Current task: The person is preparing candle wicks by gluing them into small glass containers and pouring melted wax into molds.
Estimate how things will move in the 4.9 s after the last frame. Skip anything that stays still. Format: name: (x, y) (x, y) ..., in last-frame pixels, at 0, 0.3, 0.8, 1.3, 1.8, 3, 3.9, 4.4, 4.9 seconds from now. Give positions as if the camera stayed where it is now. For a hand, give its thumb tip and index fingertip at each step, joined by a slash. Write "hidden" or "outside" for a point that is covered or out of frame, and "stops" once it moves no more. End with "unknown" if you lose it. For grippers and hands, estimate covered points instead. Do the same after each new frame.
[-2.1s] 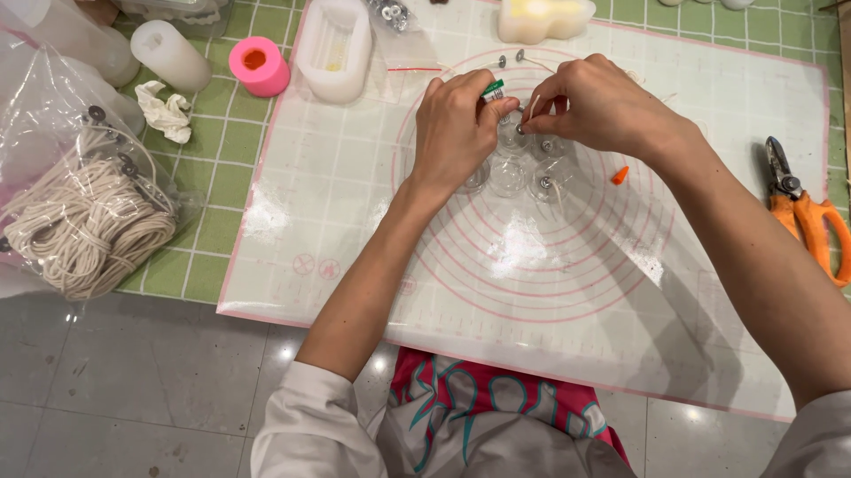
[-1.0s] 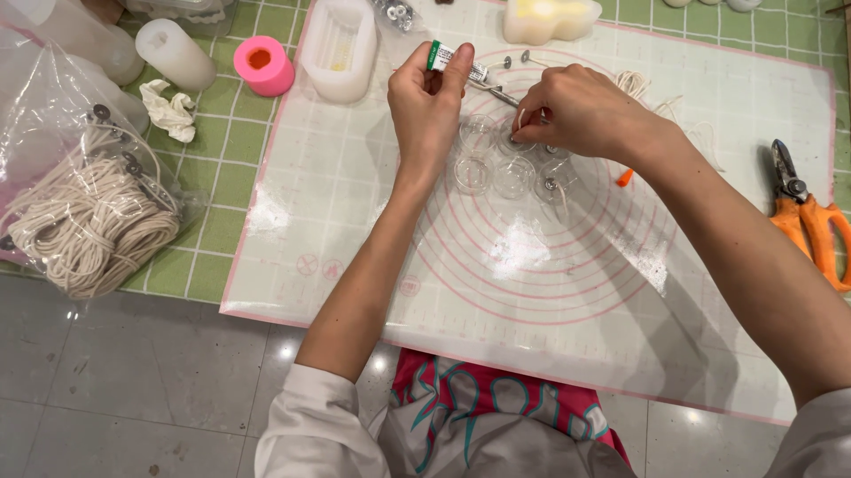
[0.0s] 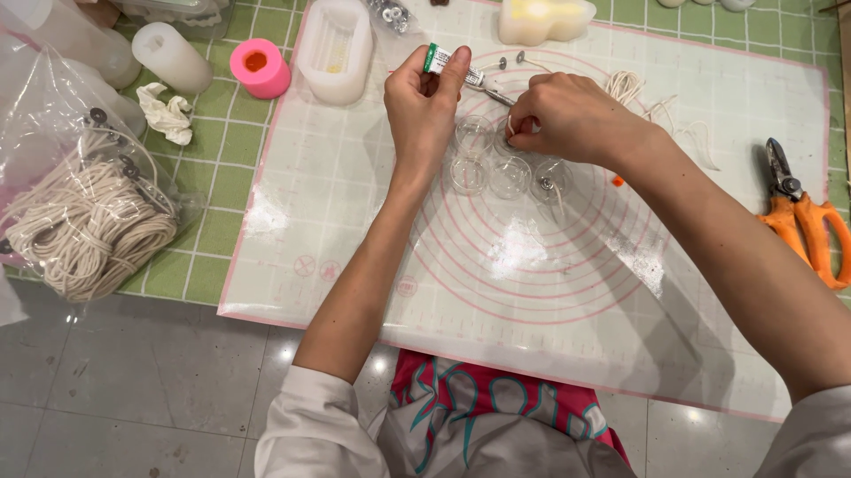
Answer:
small glue tube with green end: (453, 68) (453, 68) (452, 68) (454, 71) (454, 70) (430, 60) (463, 87) (465, 87) (442, 76)
short wick with metal tab: (503, 62) (503, 62) (503, 62) (503, 62) (503, 62) (496, 65) (491, 117) (488, 124) (486, 129)
left hand: (464, 48)/(450, 88) (462, 49)/(451, 87) (461, 49)/(448, 89) (464, 53)/(452, 91) (465, 50)/(451, 90) (427, 39)/(436, 62) (477, 90)/(456, 98) (478, 89)/(451, 104) (460, 69)/(439, 89)
right hand: (518, 145)/(518, 138) (519, 145)/(517, 138) (520, 145)/(515, 138) (523, 141)/(519, 142) (524, 140)/(517, 140) (509, 62)/(504, 55) (506, 121)/(503, 113) (500, 133)/(499, 126) (500, 137)/(495, 131)

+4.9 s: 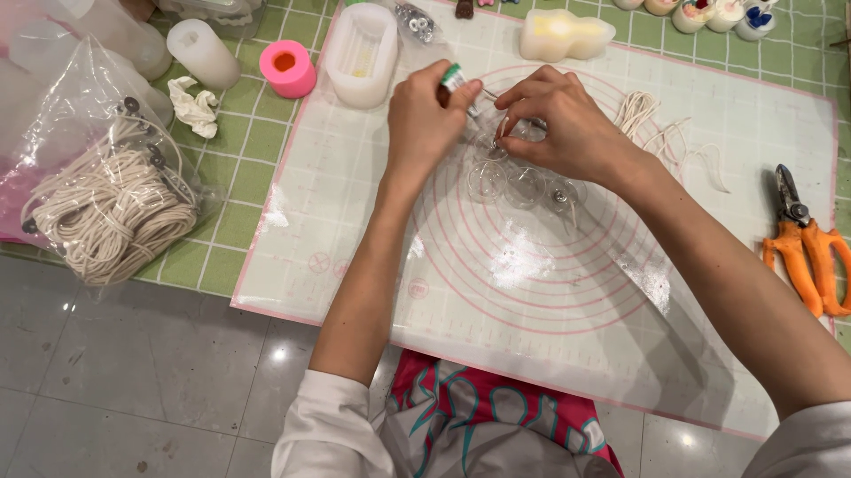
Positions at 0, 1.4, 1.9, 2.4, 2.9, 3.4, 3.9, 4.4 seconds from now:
small glue tube with green end: (460, 86) (437, 72) (438, 71) (438, 71) (437, 71) (431, 67) (416, 61) (411, 59)
short wick with metal tab: (504, 102) (504, 102) (504, 102) (504, 102) (504, 102) (504, 102) (503, 97) (559, 73)
left hand: (478, 80)/(456, 98) (447, 55)/(435, 86) (447, 56)/(437, 87) (447, 56)/(436, 88) (446, 56)/(433, 89) (440, 52)/(427, 85) (420, 39)/(422, 73) (412, 39)/(417, 69)
right hand: (511, 147)/(507, 142) (495, 151)/(494, 141) (493, 152)/(492, 140) (495, 152)/(494, 141) (494, 154)/(492, 141) (517, 104)/(515, 85) (511, 97)/(511, 84) (558, 69)/(550, 49)

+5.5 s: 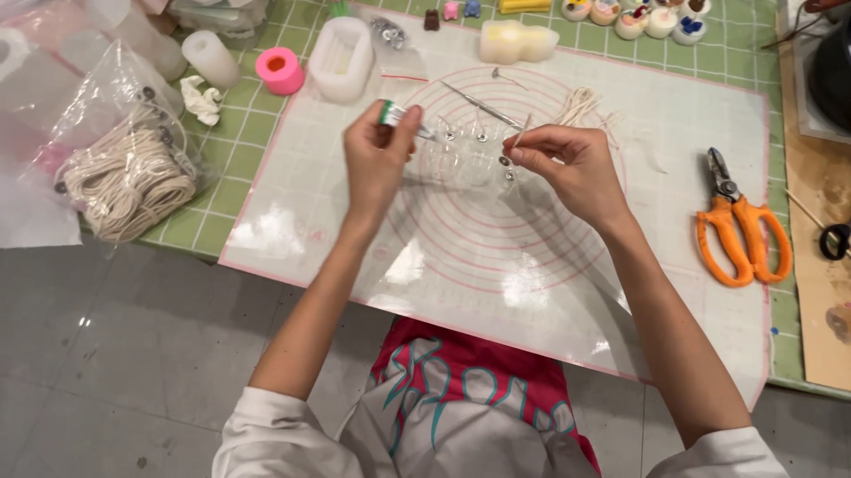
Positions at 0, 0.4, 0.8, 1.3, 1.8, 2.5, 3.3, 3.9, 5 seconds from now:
small glue tube with green end: (404, 119) (449, 136) (456, 141) (452, 143) (428, 130) (430, 130) (429, 130) (429, 130) (397, 123)
short wick with metal tab: (507, 158) (488, 154) (487, 165) (488, 166) (479, 170) (476, 174) stops
left hand: (415, 109)/(408, 133) (469, 138)/(446, 151) (471, 145)/(452, 153) (470, 146)/(453, 156) (436, 119)/(431, 143) (438, 117)/(431, 144) (438, 119)/(435, 141) (437, 118)/(432, 142) (393, 106)/(397, 131)
right hand: (517, 154)/(511, 147) (498, 153)/(495, 147) (495, 167)/(492, 158) (493, 167)/(492, 159) (489, 171)/(486, 162) (482, 176)/(481, 169) (487, 180)/(485, 172) stops

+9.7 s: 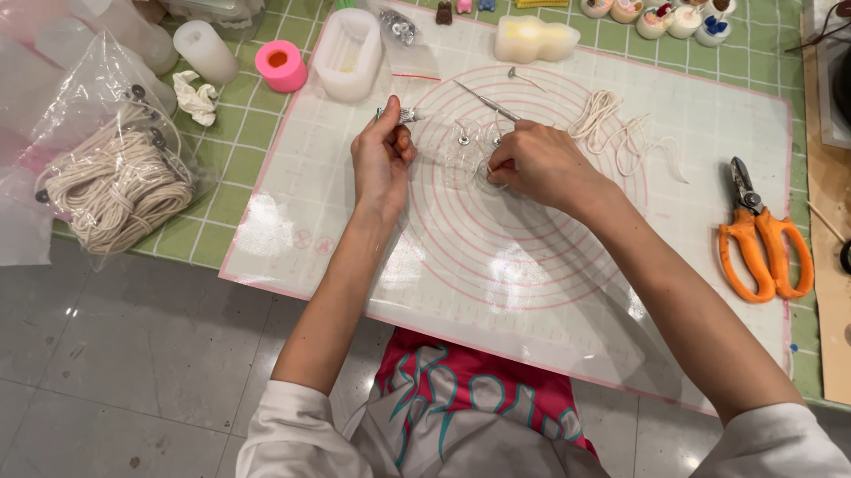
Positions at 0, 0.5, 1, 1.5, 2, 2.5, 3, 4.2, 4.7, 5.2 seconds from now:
small glue tube with green end: (398, 116) (395, 115) (394, 117) (378, 109) (375, 143) (373, 144) (375, 144) (385, 167) (398, 172) (398, 172)
left hand: (391, 99)/(395, 118) (389, 99)/(393, 121) (388, 99)/(391, 121) (363, 106)/(376, 105) (363, 136)/(372, 137) (360, 136)/(371, 141) (362, 136)/(371, 139) (384, 151)/(383, 147) (490, 163)/(489, 160) (493, 159)/(494, 158)

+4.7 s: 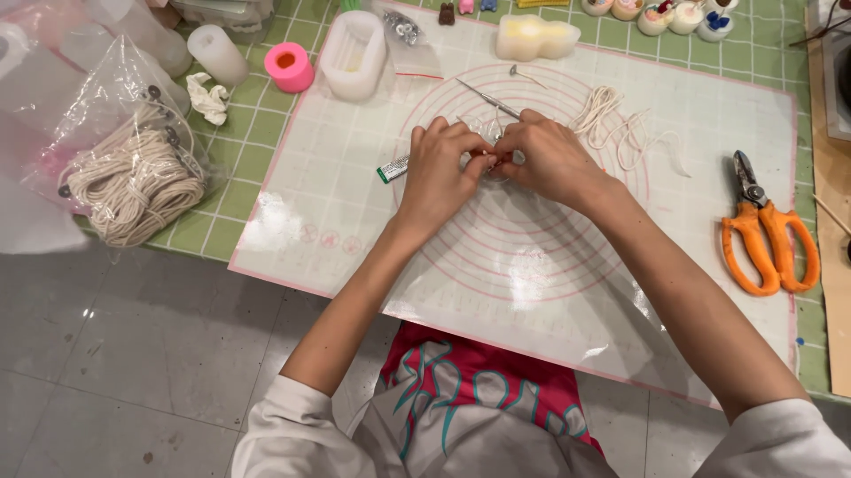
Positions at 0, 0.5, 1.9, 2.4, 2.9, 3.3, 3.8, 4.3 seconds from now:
left hand: (492, 159)/(490, 156) (495, 155)/(495, 154) (495, 137)/(493, 137) (497, 142)/(495, 141) (494, 157)/(491, 140) (490, 152)/(486, 128) (476, 156)/(471, 139) (495, 166)/(487, 153)
right hand: (501, 172)/(499, 161) (510, 170)/(507, 159) (503, 177)/(508, 166) (505, 172)/(509, 158) (508, 169)/(508, 157) (515, 169)/(510, 161) (522, 180)/(510, 171) (528, 177)/(516, 169)

